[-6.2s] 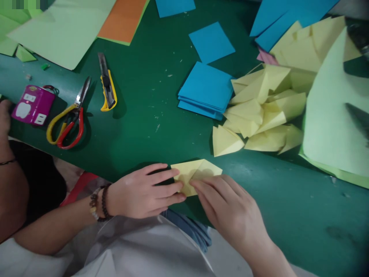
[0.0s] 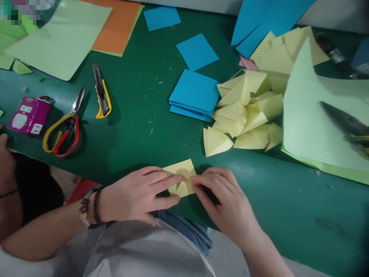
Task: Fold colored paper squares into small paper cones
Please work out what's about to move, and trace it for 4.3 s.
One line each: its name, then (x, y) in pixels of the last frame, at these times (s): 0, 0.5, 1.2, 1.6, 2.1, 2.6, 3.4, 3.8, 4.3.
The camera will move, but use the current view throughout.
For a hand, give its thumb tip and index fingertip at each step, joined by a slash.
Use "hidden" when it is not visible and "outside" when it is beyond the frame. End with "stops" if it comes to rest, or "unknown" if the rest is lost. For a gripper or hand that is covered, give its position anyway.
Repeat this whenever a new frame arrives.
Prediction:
right hand: (198, 185)/(190, 180) (198, 184)/(186, 180) (213, 213)/(202, 209) (199, 224)/(192, 218) (214, 228)/(211, 223) (217, 217)/(216, 212) (198, 187)/(196, 179) (200, 184)/(197, 175) (207, 192)/(200, 183)

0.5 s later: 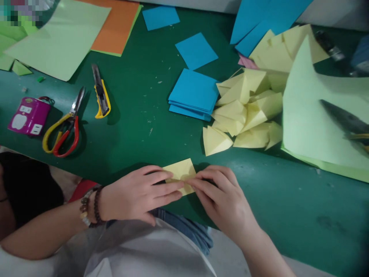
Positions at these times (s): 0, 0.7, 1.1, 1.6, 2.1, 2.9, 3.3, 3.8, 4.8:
right hand: (198, 183)/(186, 180) (213, 212)/(202, 208) (199, 223)/(192, 218) (214, 227)/(211, 222) (217, 216)/(216, 212) (198, 187)/(196, 179) (200, 184)/(197, 174) (207, 191)/(200, 183) (218, 214)/(217, 208)

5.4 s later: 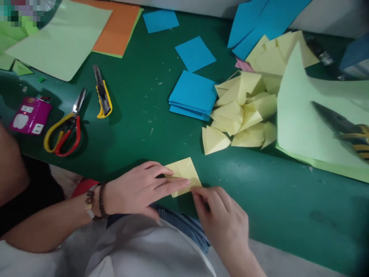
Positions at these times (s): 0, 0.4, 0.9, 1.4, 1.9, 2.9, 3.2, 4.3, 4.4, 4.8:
yellow folded paper square: (183, 176) (183, 176) (186, 173) (186, 158) (191, 147) (190, 146) (196, 147) stops
left hand: (161, 219)/(189, 182) (165, 218)/(188, 182) (167, 222)/(178, 195) (186, 166)/(186, 126) (183, 144)/(182, 132) (192, 141)/(188, 145) (193, 145)/(190, 147) (192, 138)/(198, 147) (191, 142)/(197, 149) (179, 158)/(199, 147)
right hand: (197, 190)/(194, 193) (177, 204)/(174, 206) (199, 188)/(204, 175) (200, 161)/(200, 159) (202, 148)/(203, 133) (195, 148)/(219, 110) (217, 140)/(234, 111) (201, 146)/(219, 116) (201, 147)/(219, 117) (203, 143)/(219, 118)

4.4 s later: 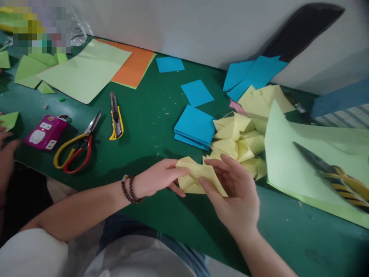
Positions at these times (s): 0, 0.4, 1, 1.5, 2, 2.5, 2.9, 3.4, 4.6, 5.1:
yellow folded paper square: (198, 176) (200, 178) (198, 173) (197, 173) (197, 171) (195, 173) (192, 175) (194, 176) (197, 184) (196, 185)
left hand: (194, 172)/(199, 178) (184, 186)/(202, 177) (189, 170)/(199, 165) (194, 160)/(193, 174) (194, 161)/(198, 170) (191, 173)/(199, 169) (193, 176)/(204, 166) (196, 171)/(203, 168) (194, 172)/(199, 169) (188, 177)/(192, 173)
right hand: (203, 178)/(219, 155) (205, 174)/(219, 154) (208, 174)/(213, 156) (206, 175)/(205, 162) (206, 176)/(210, 164) (209, 175)/(219, 163) (209, 182)/(195, 176) (212, 180)/(203, 175) (219, 187)/(204, 175) (217, 181)/(203, 179)

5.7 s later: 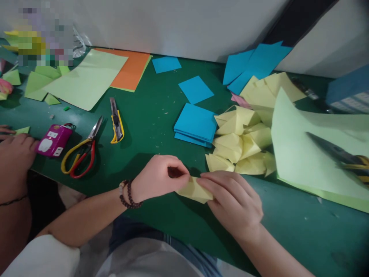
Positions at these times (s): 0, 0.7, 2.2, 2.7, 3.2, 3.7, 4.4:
yellow folded paper square: (195, 189) (197, 179) (211, 183) (207, 185) (210, 187) (199, 187) (206, 189)
left hand: (186, 177)/(190, 181) (185, 170)/(188, 157) (203, 180)/(207, 167) (197, 171)/(199, 174) (205, 182)/(203, 171) (187, 176)/(202, 165) (197, 173)/(199, 175)
right hand: (211, 184)/(196, 181) (224, 183)/(204, 171) (210, 173)/(206, 173) (206, 174)/(204, 170) (209, 173)/(204, 173) (204, 177)/(203, 166) (209, 173)/(206, 164)

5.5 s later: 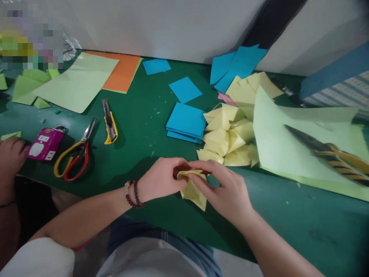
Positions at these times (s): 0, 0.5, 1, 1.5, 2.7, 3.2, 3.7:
yellow folded paper square: (193, 188) (187, 163) (191, 171) (192, 170) (198, 181) (195, 178) (194, 173)
left hand: (185, 179)/(193, 174) (184, 162)/(182, 161) (189, 166)/(189, 171) (189, 166)/(190, 169) (193, 173)/(193, 182) (189, 167)/(202, 168) (190, 168)/(198, 164)
right hand: (193, 172)/(189, 165) (205, 165)/(202, 152) (200, 164)/(197, 157) (197, 168)/(196, 149) (199, 169)/(195, 165) (196, 178)/(191, 170) (199, 168)/(197, 166)

